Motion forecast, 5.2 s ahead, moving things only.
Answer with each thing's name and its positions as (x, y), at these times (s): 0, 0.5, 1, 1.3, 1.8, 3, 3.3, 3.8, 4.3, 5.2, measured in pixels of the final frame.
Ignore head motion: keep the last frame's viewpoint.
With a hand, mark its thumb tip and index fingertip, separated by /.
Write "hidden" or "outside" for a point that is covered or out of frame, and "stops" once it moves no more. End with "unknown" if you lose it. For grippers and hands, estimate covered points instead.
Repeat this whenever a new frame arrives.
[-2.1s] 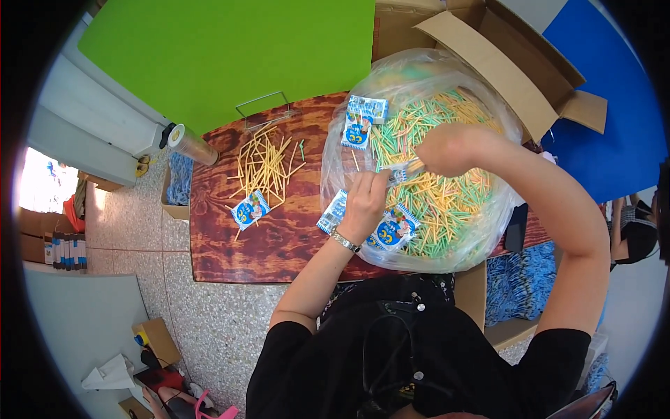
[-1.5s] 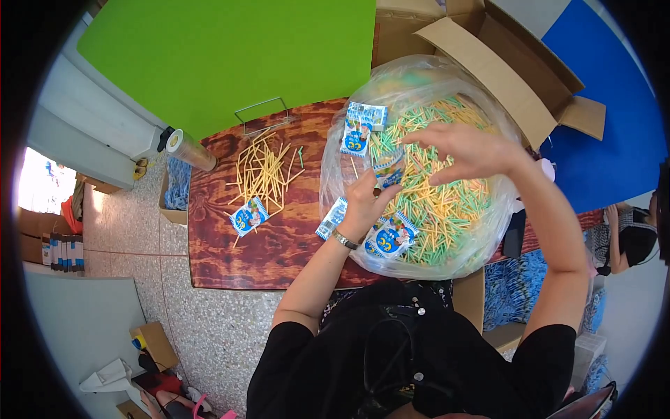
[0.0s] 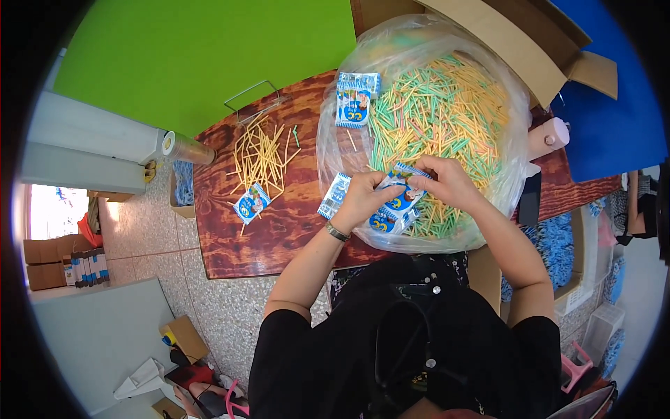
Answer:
blue candy packet: (402, 186) (428, 193) (429, 172) (425, 155) (421, 166) (416, 104) (435, 111) (424, 133) (434, 166) (409, 163)
bunch of candy sticks: hidden hidden hidden hidden hidden (456, 131) (443, 161) (452, 139) (453, 140) (446, 156)
left hand: (399, 189)/(394, 189) (401, 189)/(394, 177) (421, 184)/(418, 185) (418, 173)/(403, 172) (417, 185)/(401, 184) (420, 121)/(422, 107) (432, 121)/(439, 112) (426, 145)/(429, 129) (431, 171)/(440, 158) (389, 171)/(390, 164)
right hand: (414, 181)/(422, 179) (432, 183)/(431, 174) (433, 169)/(434, 159) (446, 127)/(441, 115) (478, 69)/(470, 60) (451, 118)/(451, 127) (436, 149)/(430, 151) (448, 132)/(444, 138) (440, 136)/(433, 136) (460, 169)/(471, 155)

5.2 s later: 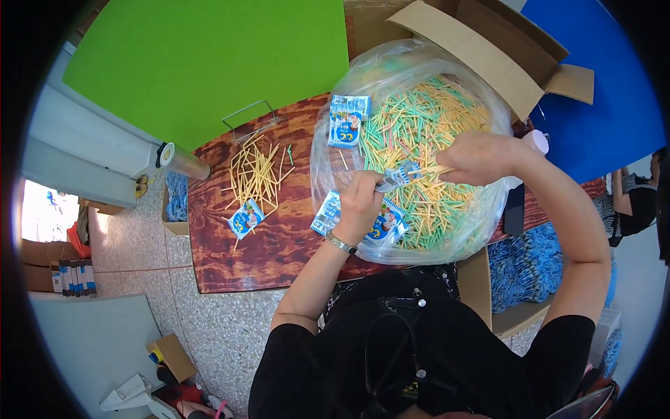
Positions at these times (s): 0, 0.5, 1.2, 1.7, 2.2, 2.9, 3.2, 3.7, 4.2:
blue candy packet: (397, 177) (393, 184) (392, 171) (365, 163) (348, 131) stops
blue candy packet: (384, 223) (384, 223) (384, 223) (384, 223) (384, 223) (388, 223) (392, 202) (409, 184) (404, 185)
left hand: (378, 187)/(379, 179) (382, 190)/(384, 181) (392, 186)/(385, 170) (363, 179)/(360, 162) (348, 164)/(350, 151) (371, 192)/(369, 181) (392, 205)/(393, 207) (406, 195)/(392, 195) (401, 196)/(392, 198)
right hand: (443, 181)/(453, 167) (436, 183)/(446, 172) (426, 160)/(412, 135) (390, 151)/(384, 147) (361, 126)/(357, 120) (392, 208)/(396, 197) (399, 195)/(403, 186) (441, 152)/(436, 142) (466, 130)/(469, 122)

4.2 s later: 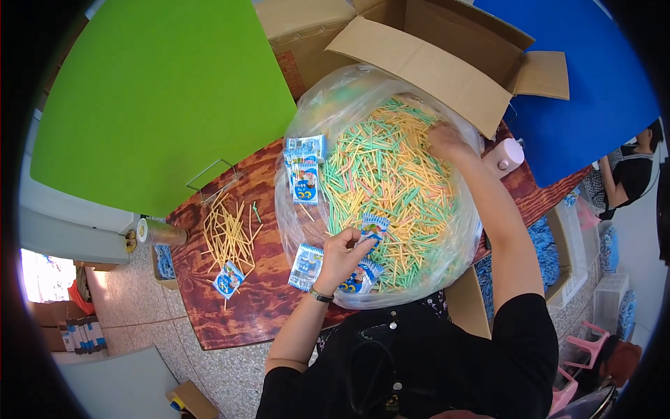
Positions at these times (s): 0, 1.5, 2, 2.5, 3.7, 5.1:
blue candy packet: (371, 231) (359, 245) (353, 236) (342, 231) (334, 234) (343, 232)
bunch of candy sticks: hidden (430, 143) (423, 137) (366, 212) (353, 217) hidden
left hand: (370, 241)/(363, 244) (363, 252)/(362, 248) (355, 245)/(351, 241) (349, 234)/(336, 235) (343, 234)/(330, 233) (342, 232)/(334, 217)
right hand: (433, 148)/(435, 137) (425, 150)/(434, 144) (418, 147)/(421, 147) (375, 221)/(376, 210) (371, 207)/(370, 203) (367, 226)/(321, 202)

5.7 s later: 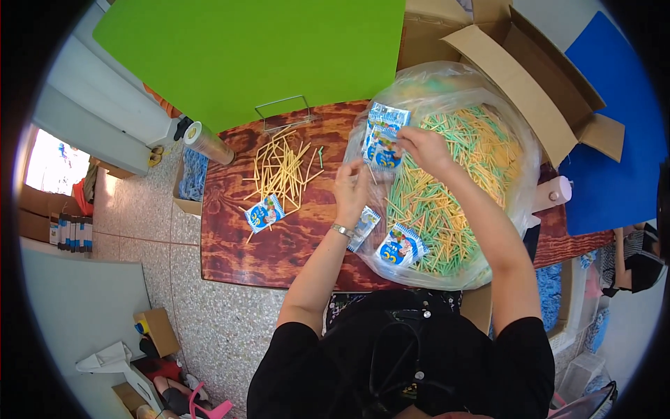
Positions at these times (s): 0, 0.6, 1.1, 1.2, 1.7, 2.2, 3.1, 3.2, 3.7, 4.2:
blue candy packet: (399, 248) (399, 248) (401, 246) (402, 246) (417, 247) (426, 229) (438, 191) (440, 192) (435, 191) (442, 186)
left hand: (370, 171)/(368, 164) (385, 169)/(388, 158) (395, 230)/(393, 222) (394, 229)/(393, 223) (400, 243)/(401, 220) (412, 223)/(412, 215) (437, 207)/(428, 204) (439, 206)/(428, 205) (431, 207)/(424, 205) (430, 198)/(425, 190)
right hand: (400, 144)/(400, 140) (404, 237)/(411, 225) (414, 236)/(414, 227) (411, 239)/(411, 228) (430, 235)/(413, 206) (440, 222)/(438, 214) (491, 162)/(492, 155) (501, 159)/(502, 153) (498, 162)/(500, 154) (487, 176)/(493, 175)

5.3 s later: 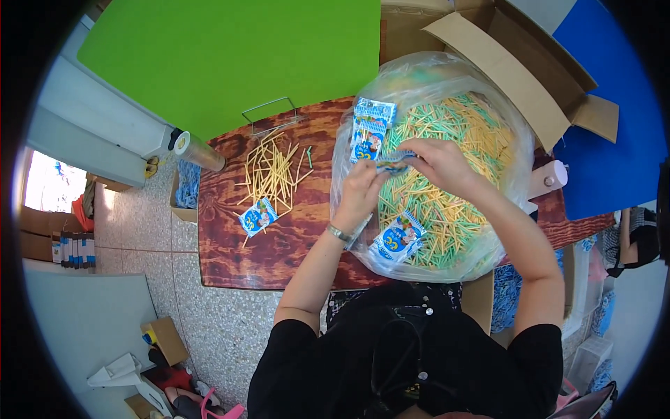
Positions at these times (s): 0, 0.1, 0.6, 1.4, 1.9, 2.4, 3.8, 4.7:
blue candy packet: (392, 162) (366, 154) (365, 143) stops
blue candy packet: (399, 237) (399, 237) (397, 236) (430, 207) (424, 194) (421, 197) (458, 174) (435, 191)
bunch of candy sticks: hidden hidden hidden hidden hidden hidden (463, 202) (482, 152)
left hand: (389, 176)/(383, 173) (363, 165)/(358, 165) (377, 174)/(372, 166) (422, 210)/(417, 208) (421, 202)/(406, 204) (418, 209)/(404, 210) (457, 181)/(461, 175) (432, 198)/(430, 192)
right hand: (408, 166)/(402, 152) (401, 174)/(399, 163) (415, 223)/(418, 216) (435, 209)/(437, 199) (458, 161)/(455, 157) (460, 136)/(473, 133) (458, 185)/(450, 187) (475, 154)/(465, 158)

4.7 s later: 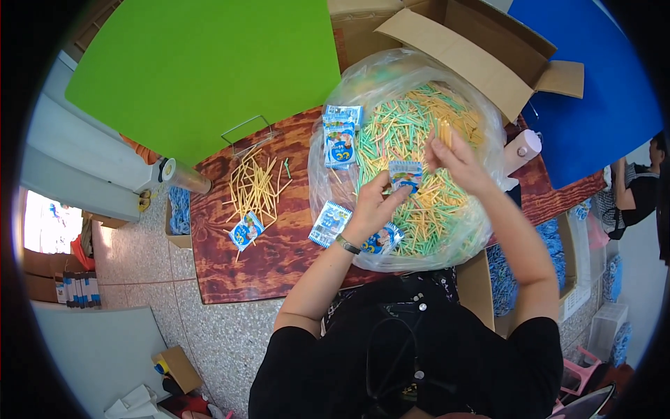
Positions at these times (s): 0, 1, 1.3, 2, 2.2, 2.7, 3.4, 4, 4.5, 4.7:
blue candy packet: (404, 178) (385, 185) (386, 185) (380, 179) (380, 183) (376, 171) (340, 150) stops
blue candy packet: (381, 240) (381, 240) (381, 240) (381, 240) (381, 240) (381, 240) (381, 240) (372, 235) (384, 214) (395, 207)
bunch of candy sticks: (445, 134) (411, 173) (412, 172) (398, 167) (399, 168) hidden hidden hidden hidden hidden
left hand: (405, 187)/(402, 182) (378, 193)/(375, 187) (378, 193)/(373, 188) (375, 191)/(371, 186) (377, 190)/(373, 182) (376, 186)/(372, 173) (337, 176)/(335, 162) (345, 170)/(349, 158) (380, 221)/(377, 221) (386, 217)/(379, 220)
right hand: (438, 137)/(430, 142) (426, 181)/(441, 178) (430, 176)/(441, 168) (426, 172)/(428, 173) (425, 170)/(428, 171) (409, 166)/(384, 141) (348, 144)/(349, 140) (384, 227)/(388, 217) (389, 211)/(389, 206) (395, 207)/(400, 202)

